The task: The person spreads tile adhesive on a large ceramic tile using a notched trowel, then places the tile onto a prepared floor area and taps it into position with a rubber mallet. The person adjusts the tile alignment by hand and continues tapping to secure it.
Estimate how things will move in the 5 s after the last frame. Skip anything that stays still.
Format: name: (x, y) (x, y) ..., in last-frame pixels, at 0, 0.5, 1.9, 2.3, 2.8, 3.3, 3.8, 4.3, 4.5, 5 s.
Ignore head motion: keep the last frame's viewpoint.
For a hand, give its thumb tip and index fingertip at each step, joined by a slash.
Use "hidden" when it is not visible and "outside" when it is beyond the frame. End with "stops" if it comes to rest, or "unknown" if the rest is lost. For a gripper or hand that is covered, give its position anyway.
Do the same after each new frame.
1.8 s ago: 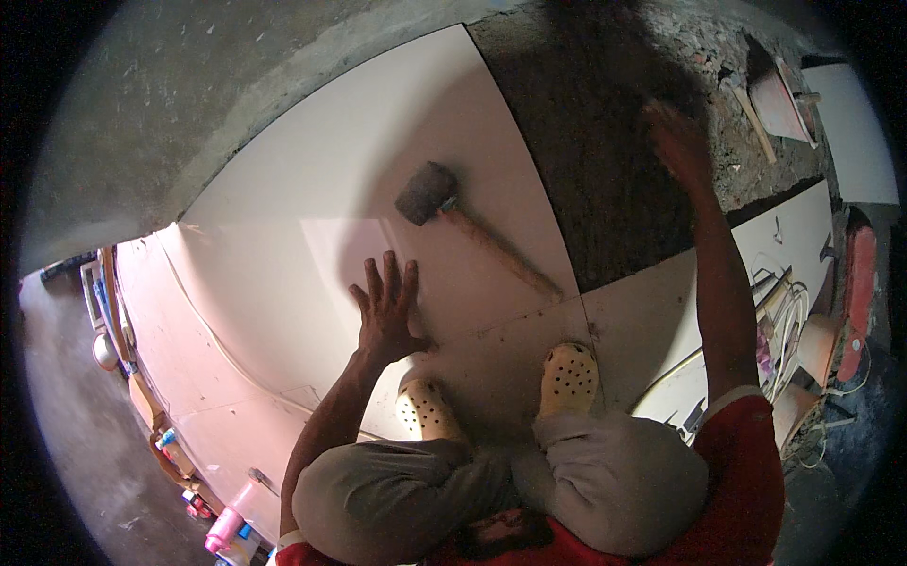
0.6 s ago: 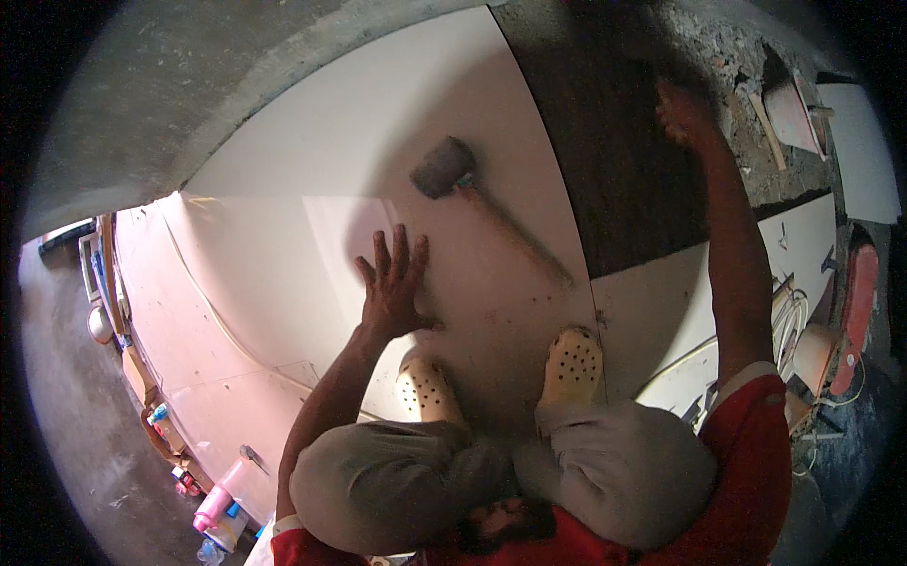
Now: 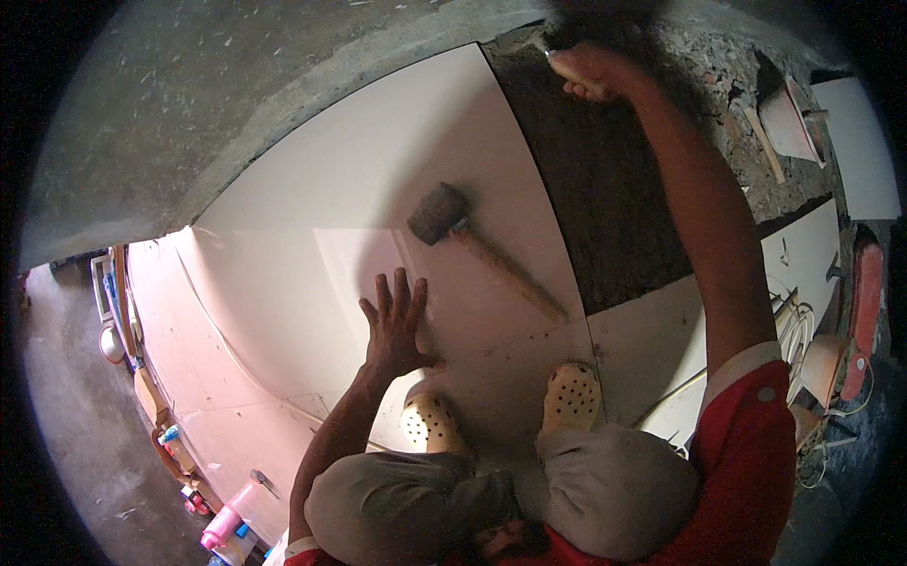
rubber mallet with wooden handle: (466, 236) (466, 236) (534, 262) (513, 211) (550, 219) (501, 207) (315, 19) (366, 101) (308, 118) (306, 88)
small trowel with wooden handle: (546, 50) (664, 94) (698, 234) (698, 234) (698, 234) hidden hidden hidden hidden hidden
right hand: (554, 55)/(563, 71) (662, 103)/(667, 91) (566, 270)/(567, 254) (556, 244)/(556, 231) (562, 254)/(569, 240) (549, 229)/(543, 218) (413, 127)/(418, 113) (418, 165)/(414, 150) (402, 190)/(403, 173) (383, 210)/(385, 193)

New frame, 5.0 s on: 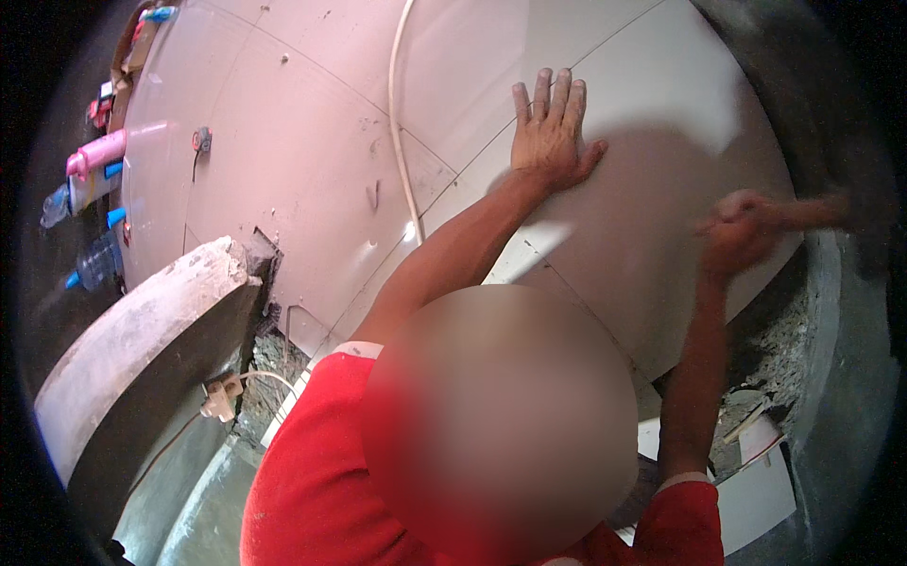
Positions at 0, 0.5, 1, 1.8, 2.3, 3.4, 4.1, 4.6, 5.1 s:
rubber mallet with wooden handle: (839, 211) (721, 136) (739, 116) (668, 128) (684, 106) (692, 139) (695, 143) (702, 179) (723, 182)
left hand: (603, 143)/(579, 82) (606, 141)/(580, 83) (584, 133)/(564, 88) (550, 169)/(524, 122) (521, 216)/(496, 173) (517, 214)/(495, 169) unknown
right hand: (703, 197)/(709, 188) (696, 214)/(707, 198) (702, 216)/(709, 209) (663, 227)/(666, 214) (673, 218)/(671, 210) (695, 222)/(705, 211) (698, 225)/(712, 219) (700, 228)/(712, 214) (722, 256)/(727, 247)

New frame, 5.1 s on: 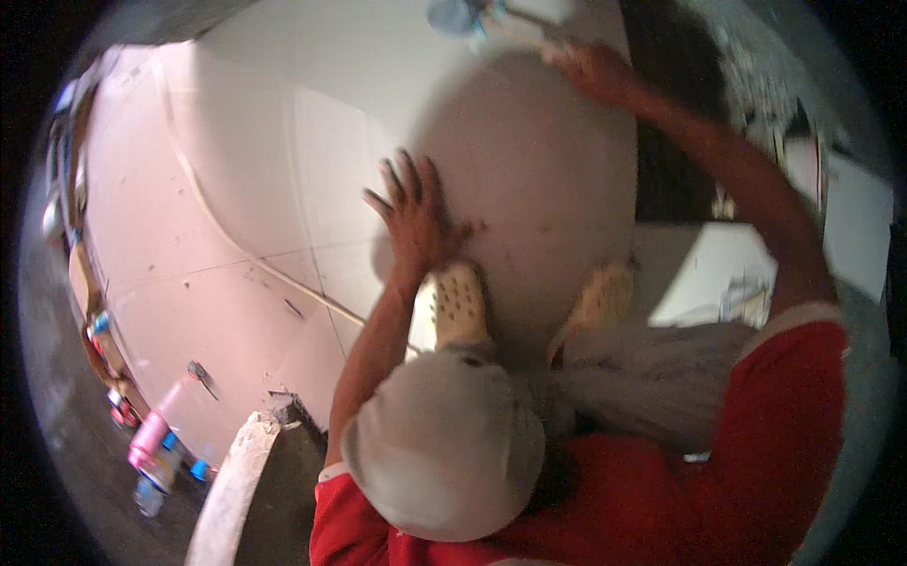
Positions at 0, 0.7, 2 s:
rubber mallet with wooden handle: (485, 23) (530, 103) (480, 9)
left hand: (480, 222)/(427, 158) (495, 223)/(473, 150) (356, 101)/(311, 99)
right hand: (558, 65)/(559, 53) (575, 131)/(574, 101) (507, 58)/(515, 69)

